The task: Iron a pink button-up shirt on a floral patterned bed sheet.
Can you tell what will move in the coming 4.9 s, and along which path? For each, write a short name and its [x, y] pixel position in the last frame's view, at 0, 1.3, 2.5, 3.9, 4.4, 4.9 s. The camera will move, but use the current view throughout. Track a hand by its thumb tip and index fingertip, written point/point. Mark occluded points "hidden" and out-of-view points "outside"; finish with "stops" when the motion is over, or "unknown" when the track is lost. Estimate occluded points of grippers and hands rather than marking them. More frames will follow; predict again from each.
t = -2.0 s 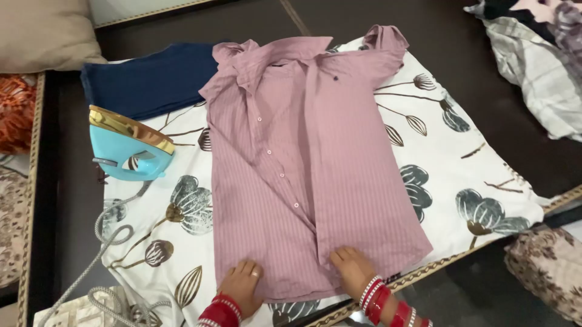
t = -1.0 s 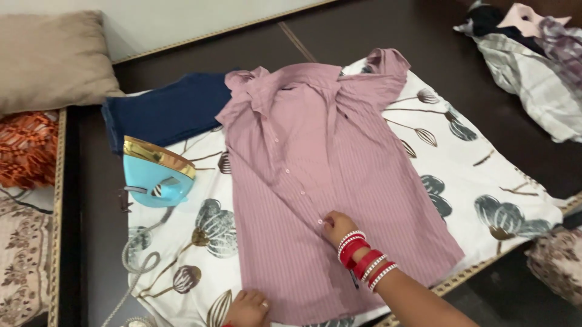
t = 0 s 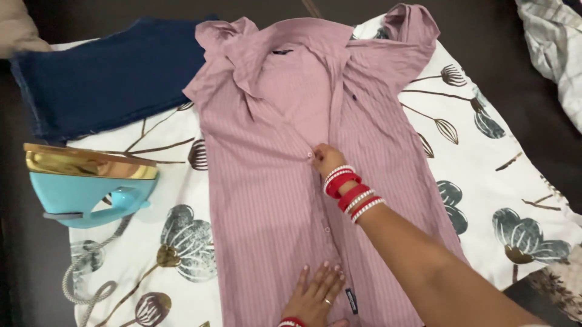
pink striped button-up shirt: [316, 168] [333, 173] [341, 173] [335, 181] [336, 206] [336, 234]
left hand: [346, 321]/[340, 276] [353, 258]/[354, 263] [348, 259]/[344, 264] [281, 277]/[264, 260] outside/[196, 313] outside
right hand: [312, 158]/[316, 157] [359, 262]/[359, 258] [359, 268]/[363, 267] [447, 254]/[452, 242] [504, 299]/[493, 272] outside

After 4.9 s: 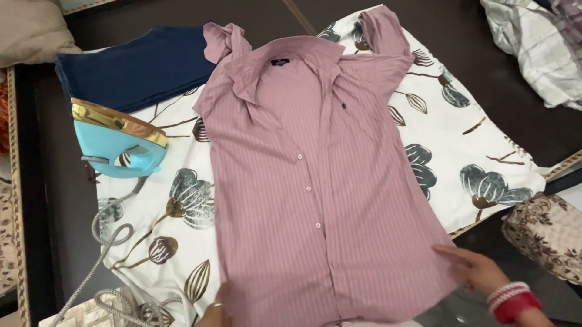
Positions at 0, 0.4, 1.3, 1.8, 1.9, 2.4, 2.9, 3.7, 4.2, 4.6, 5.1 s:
pink striped button-up shirt: [311, 177] [306, 175] [302, 172] [300, 168] [301, 169] [302, 170] [306, 163] [305, 160] [304, 167] [299, 166] [297, 172]
left hand: [226, 323]/[220, 299] [293, 203]/[292, 198] [304, 178]/[307, 184] [303, 176]/[303, 179] [303, 175]/[303, 179] [307, 178]/[307, 183] [303, 171]/[297, 181] [312, 181]/[309, 187] [303, 179]/[305, 182] [299, 174]/[300, 179] [279, 157]/[277, 158]
right hand: [451, 264]/[438, 248] [328, 193]/[331, 189] [312, 177]/[320, 170] [312, 172]/[312, 174] [309, 174]/[309, 175] [307, 180]/[307, 180] [310, 182]/[310, 182] [307, 169]/[305, 170] [302, 177]/[309, 175] [298, 176]/[306, 175] [303, 157]/[305, 157]

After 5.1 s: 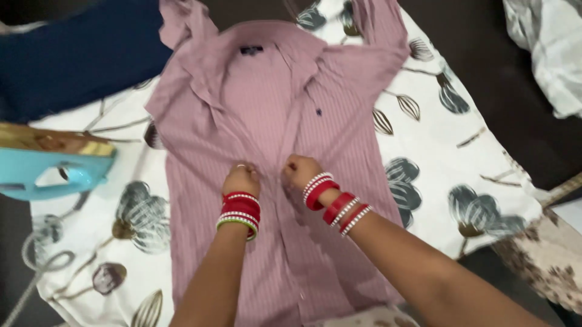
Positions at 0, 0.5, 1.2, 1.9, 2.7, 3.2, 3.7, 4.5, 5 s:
pink striped button-up shirt: [275, 191] [275, 194] [270, 187] [274, 195] [277, 189] [277, 190] [276, 184] [276, 179] [287, 203]
left hand: [253, 170]/[251, 169] [265, 153]/[245, 142] [247, 146]/[246, 148] [269, 147]/[268, 146] [265, 139]/[264, 143] [268, 136]/[273, 142] [269, 128]/[273, 139] [201, 177]/[160, 180] [155, 184]/[123, 174]
right hand: [283, 170]/[286, 169] [284, 142]/[298, 134] [271, 136]/[272, 130] [275, 144]/[273, 145] [277, 138]/[272, 142] [273, 143]/[274, 141] [271, 135]/[270, 133] [359, 154]/[379, 135] [426, 143]/[421, 114]

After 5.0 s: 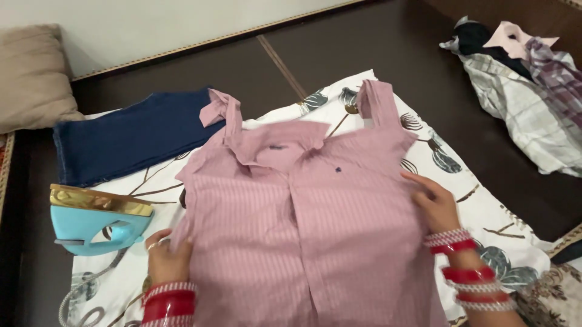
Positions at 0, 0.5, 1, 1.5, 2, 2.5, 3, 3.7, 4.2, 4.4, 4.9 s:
pink striped button-up shirt: [303, 254] [311, 299] [296, 279] [292, 260] [291, 265] [288, 272] [291, 296] [296, 304] [302, 298] [298, 302] [301, 310]
left hand: [191, 241]/[165, 234] [209, 324]/[205, 312] [248, 217]/[245, 227] [268, 206]/[275, 192] [267, 193]/[263, 192] [272, 191]/[269, 194] [286, 211]/[284, 215] [290, 210]/[288, 211] [289, 204]/[294, 201] [286, 207]/[279, 199] [285, 221]/[280, 220]
right hand: [415, 197]/[406, 174] [414, 283]/[401, 269] [316, 194]/[321, 196] [284, 199]/[292, 197] [288, 203]/[290, 206] [277, 197]/[280, 195] [291, 211]/[290, 213] [293, 232]/[297, 225] [292, 227]/[300, 223] [287, 223]/[297, 220] [293, 219]/[297, 215]

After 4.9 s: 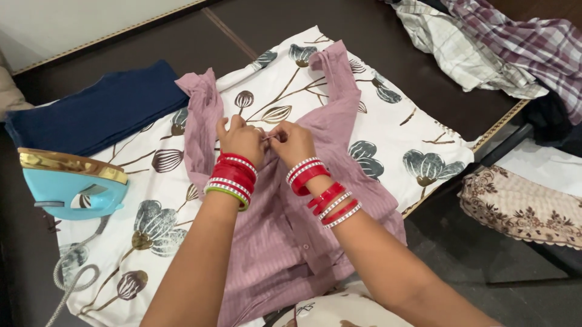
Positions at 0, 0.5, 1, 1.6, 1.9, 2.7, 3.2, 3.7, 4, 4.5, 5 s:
left hand: [264, 140]/[261, 141] [264, 143]/[260, 143] [267, 148]/[262, 150] [258, 144]/[263, 144] [290, 180]/[290, 177] [253, 141]/[227, 123] [235, 134]/[241, 134] [225, 123]/[233, 130] [236, 132]/[238, 143] [230, 132]/[243, 139] [225, 148]/[225, 149]
right hand: [271, 138]/[274, 134] [276, 140]/[278, 137] [273, 142]/[276, 137] [272, 140]/[276, 140] [258, 150]/[273, 155] [258, 133]/[268, 131] [264, 125]/[262, 129] [248, 134]/[249, 121] [273, 118]/[272, 119] [256, 128]/[254, 124] [239, 145]/[236, 127]

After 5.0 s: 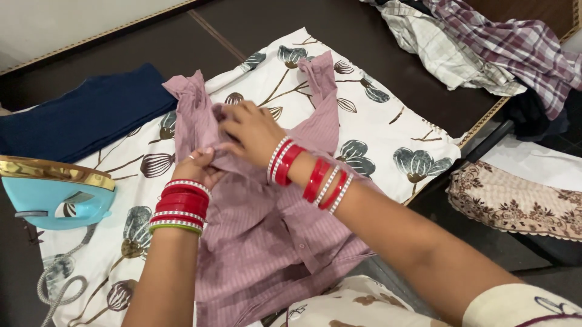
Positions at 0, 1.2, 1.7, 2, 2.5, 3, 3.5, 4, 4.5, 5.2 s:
pink striped button-up shirt: [286, 215] [284, 216] [283, 220] [286, 218] [283, 219] [277, 215] [267, 205] [266, 187] [272, 178] [251, 168]
left hand: [211, 151]/[211, 151] [215, 157]/[194, 134] [236, 157]/[219, 151] [212, 153]/[204, 158] [187, 146]/[193, 142] [187, 126]/[192, 121] [122, 99]/[123, 127] [98, 107]/[87, 98] [46, 87]/[60, 99] [197, 169]/[182, 158]
right hand: [226, 146]/[223, 128] [255, 121]/[254, 110] [244, 108]/[245, 97] [255, 131]/[253, 114] [269, 110]/[264, 100] [281, 128]/[260, 96] [291, 91]/[293, 84] [327, 24]/[339, 14] [371, 22]/[374, 18] [304, 121]/[303, 97]

